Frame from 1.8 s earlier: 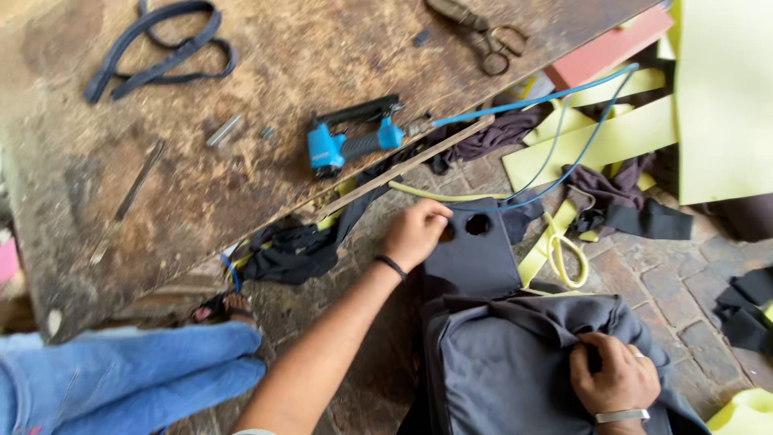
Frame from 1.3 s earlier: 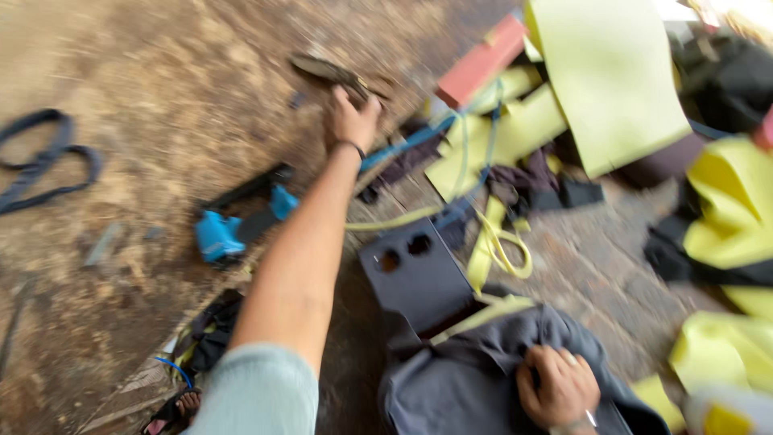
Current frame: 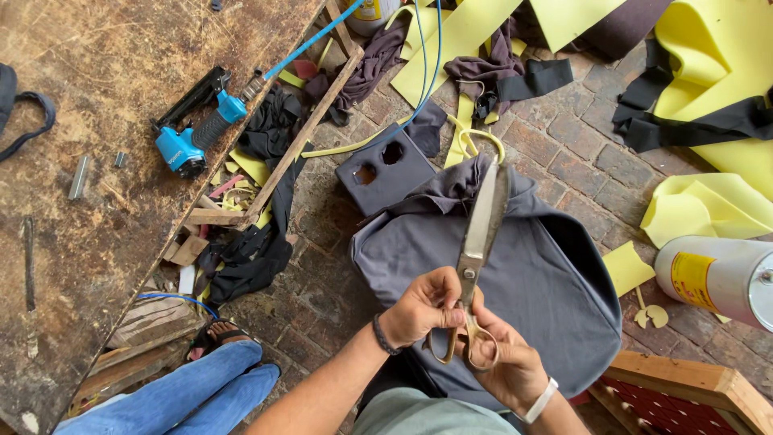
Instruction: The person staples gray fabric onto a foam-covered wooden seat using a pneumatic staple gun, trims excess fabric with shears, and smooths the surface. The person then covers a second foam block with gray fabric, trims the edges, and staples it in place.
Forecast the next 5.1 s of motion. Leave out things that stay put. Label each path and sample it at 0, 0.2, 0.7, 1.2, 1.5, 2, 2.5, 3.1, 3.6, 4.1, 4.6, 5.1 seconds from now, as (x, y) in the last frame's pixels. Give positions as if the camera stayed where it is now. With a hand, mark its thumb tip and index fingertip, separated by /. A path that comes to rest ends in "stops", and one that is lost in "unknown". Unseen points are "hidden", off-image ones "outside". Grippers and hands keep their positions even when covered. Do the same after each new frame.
large metal shears: (471, 268) (490, 270) (488, 303) (478, 296) (478, 287) (482, 286) (487, 283) (493, 290) (460, 248) (300, 21) (254, 3) hidden
gray fabric cover: (507, 278) (507, 278) (496, 285) (499, 286) (501, 284) (499, 282) (498, 282) (494, 280) (493, 274) (445, 251) (468, 253) (449, 266)
left hand: (463, 316)/(447, 305) (482, 326)/(471, 311) (450, 222)/(449, 213) (456, 207)/(454, 201) (457, 206)/(454, 204) (458, 205)/(456, 205) (460, 204)/(456, 205) (438, 167)/(428, 162) (390, 200)/(395, 195) (368, 215)/(370, 219) (383, 222)/(387, 232) (327, 233)/(327, 235)
right hand: (486, 345)/(464, 318) (502, 345)/(470, 324) (472, 344)/(482, 354) (467, 324)/(481, 348) (466, 318)/(477, 342) (470, 314)/(482, 339) (472, 317)/(490, 342) (479, 323)/(494, 344) (455, 291)/(474, 304) (306, 64)/(322, 78) (258, 50)/(259, 45) (370, 173)/(377, 162)

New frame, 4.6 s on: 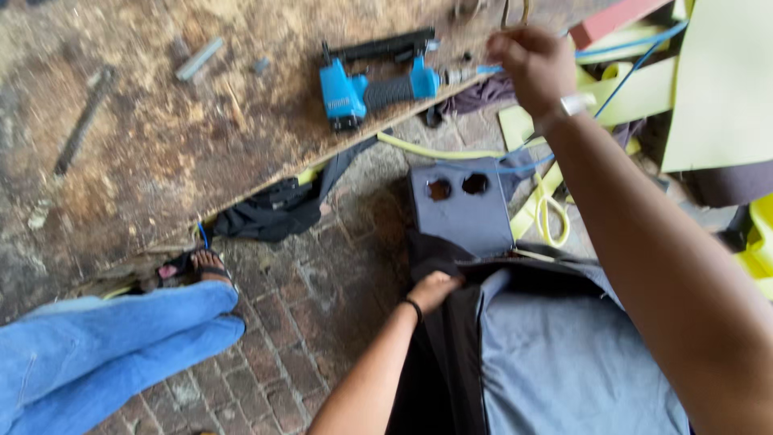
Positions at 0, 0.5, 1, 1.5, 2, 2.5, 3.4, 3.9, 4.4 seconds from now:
large metal shears: (513, 14) hidden hidden hidden hidden hidden hidden hidden (456, 20)
gray fabric cover: (550, 356) (549, 374) (549, 371) (560, 395) (551, 380) (552, 369) (558, 389) (531, 372) (524, 361)
left hand: (469, 274)/(463, 283) (418, 262)/(415, 263) (419, 292)/(410, 280) (430, 329)/(438, 331) (453, 272)/(439, 270) (457, 261)/(442, 267) (526, 302)/(529, 257) (585, 275)/(564, 264) (573, 269)/(556, 265)
right hand: (489, 64)/(488, 59) (508, 236)/(514, 226) (483, 352)/(500, 327) (470, 372)/(479, 371) (484, 282)/(496, 241) (487, 266)/(491, 253) (646, 341)/(647, 296) (598, 306)/(593, 298) (564, 270)/(561, 275)

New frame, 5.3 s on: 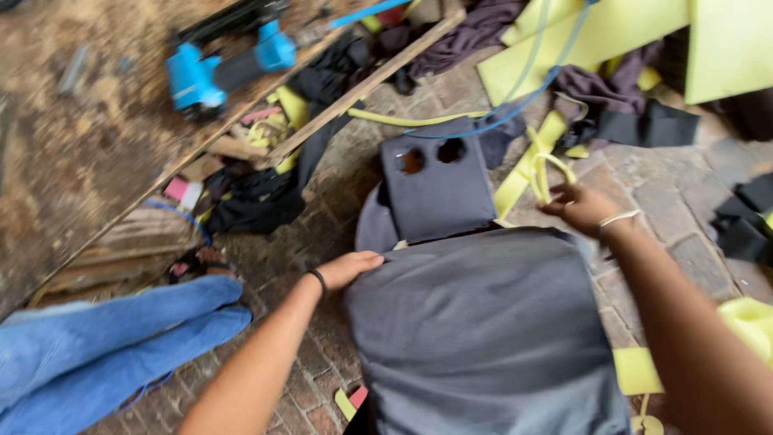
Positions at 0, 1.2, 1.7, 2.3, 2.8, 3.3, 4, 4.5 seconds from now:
gray fabric cover: (483, 332) (488, 320) (495, 322) (466, 377) (477, 389) (484, 380) (490, 403) (493, 376)
left hand: (388, 255)/(394, 261) (384, 261)/(389, 260) (378, 259)/(375, 250) (394, 378)/(366, 323) outside outside outside outside
right hand: (527, 208)/(538, 194) (389, 249)/(390, 247) (396, 228)/(402, 215) (453, 240)/(464, 207) outside outside outside outside

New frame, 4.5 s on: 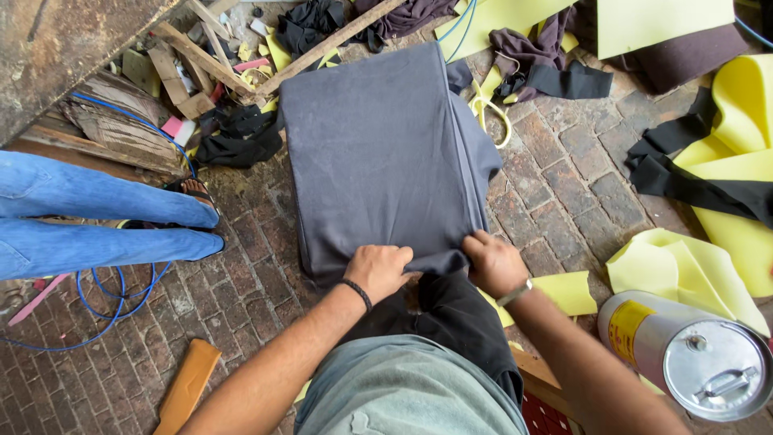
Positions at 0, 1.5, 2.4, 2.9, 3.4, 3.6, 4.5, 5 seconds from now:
blue pneumatic staple gun: outside outside outside outside outside outside outside (476, 168)
gray fabric cover: (384, 163) (416, 193) (499, 194) (500, 197) (501, 197) (499, 189) (469, 196) (455, 212)
upholstered seat frame with two holes: hidden (398, 48) (488, 12) (476, 6) outside outside outside hidden
left hand: (405, 270)/(399, 264) (366, 145)/(330, 100) (388, 151)/(384, 168) (390, 155)/(381, 161) (390, 161)/(379, 167) (382, 147)/(369, 134) (263, 7)/outside (499, 149)/(498, 156)
right hand: (471, 262)/(467, 249) (445, 73)/(476, 79) (495, 142)/(545, 117) (496, 136)/(545, 113) (351, 167)/(370, 142) (357, 170)/(371, 153) (352, 167)/(365, 143) (361, 264)/(381, 266)

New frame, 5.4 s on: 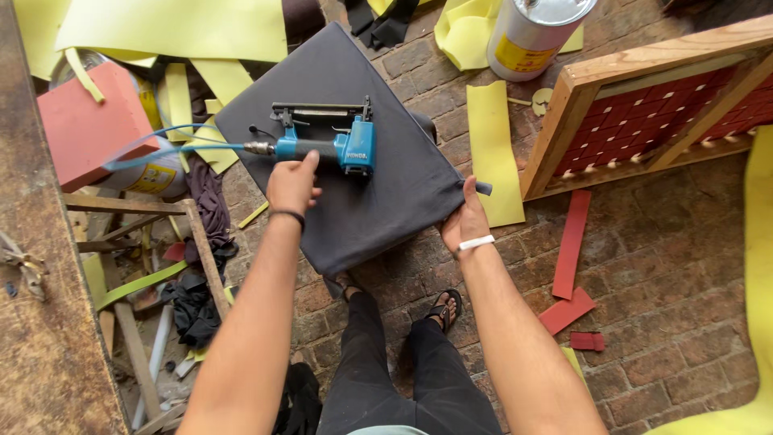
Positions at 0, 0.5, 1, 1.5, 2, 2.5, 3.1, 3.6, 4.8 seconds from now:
blue pneumatic staple gun: (329, 141) (324, 142) (324, 142) (336, 135) (492, 128) (504, 247) (470, 239) (441, 295) (435, 261)
gray fabric cover: (344, 157) (334, 146) (333, 148) (335, 141) (328, 143) (336, 139) (344, 138) (357, 158) (351, 146)
left hand: (314, 158)/(305, 165) (443, 181)/(441, 139) (447, 191)/(447, 143) (453, 181)/(452, 135) (452, 189)/(453, 140) (437, 175)/(452, 137) (421, 202)/(416, 151) (355, 278)/(360, 271) (187, 350)/(192, 345)
right hand: (473, 179)/(444, 178) (452, 191)/(452, 188) (459, 203)/(472, 193) (308, 114)/(309, 149) (509, 115)/(494, 121) (490, 255)/(500, 246) (458, 241)/(460, 240) (424, 308)/(429, 302) (419, 258)/(421, 258)

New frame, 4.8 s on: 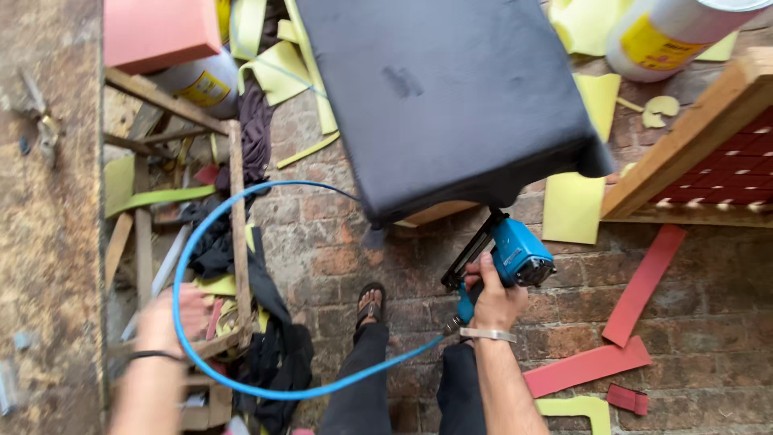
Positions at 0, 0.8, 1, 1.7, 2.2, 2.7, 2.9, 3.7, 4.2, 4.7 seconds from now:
blue pneumatic staple gun: (501, 263) (514, 207) (524, 256) (490, 238) (422, 262) (489, 239) (472, 252) (543, 227) (187, 70) (2, 202)
gray fabric cover: (441, 97) (429, 67) (433, 71) (438, 80) (440, 86) (443, 80) (441, 80) (440, 50) (410, 54) (410, 54)
left hand: (192, 281)/(199, 277) (498, 198)/(534, 149) (491, 173)/(550, 145) (467, 198)/(504, 148) (433, 162)/(451, 129) (432, 159)/(449, 125) (430, 158)/(446, 125) (447, 168)/(454, 130) (118, 70)/(137, 78) outside/(15, 230)
right hand: (484, 254)/(484, 256) (485, 205)/(496, 199) (499, 260)/(510, 257) (469, 254)/(479, 253) (423, 270)/(431, 257) (466, 257)/(482, 247) (456, 257)/(473, 241) (520, 239)/(522, 209) (311, 166)/(319, 149) (477, 205)/(496, 201)

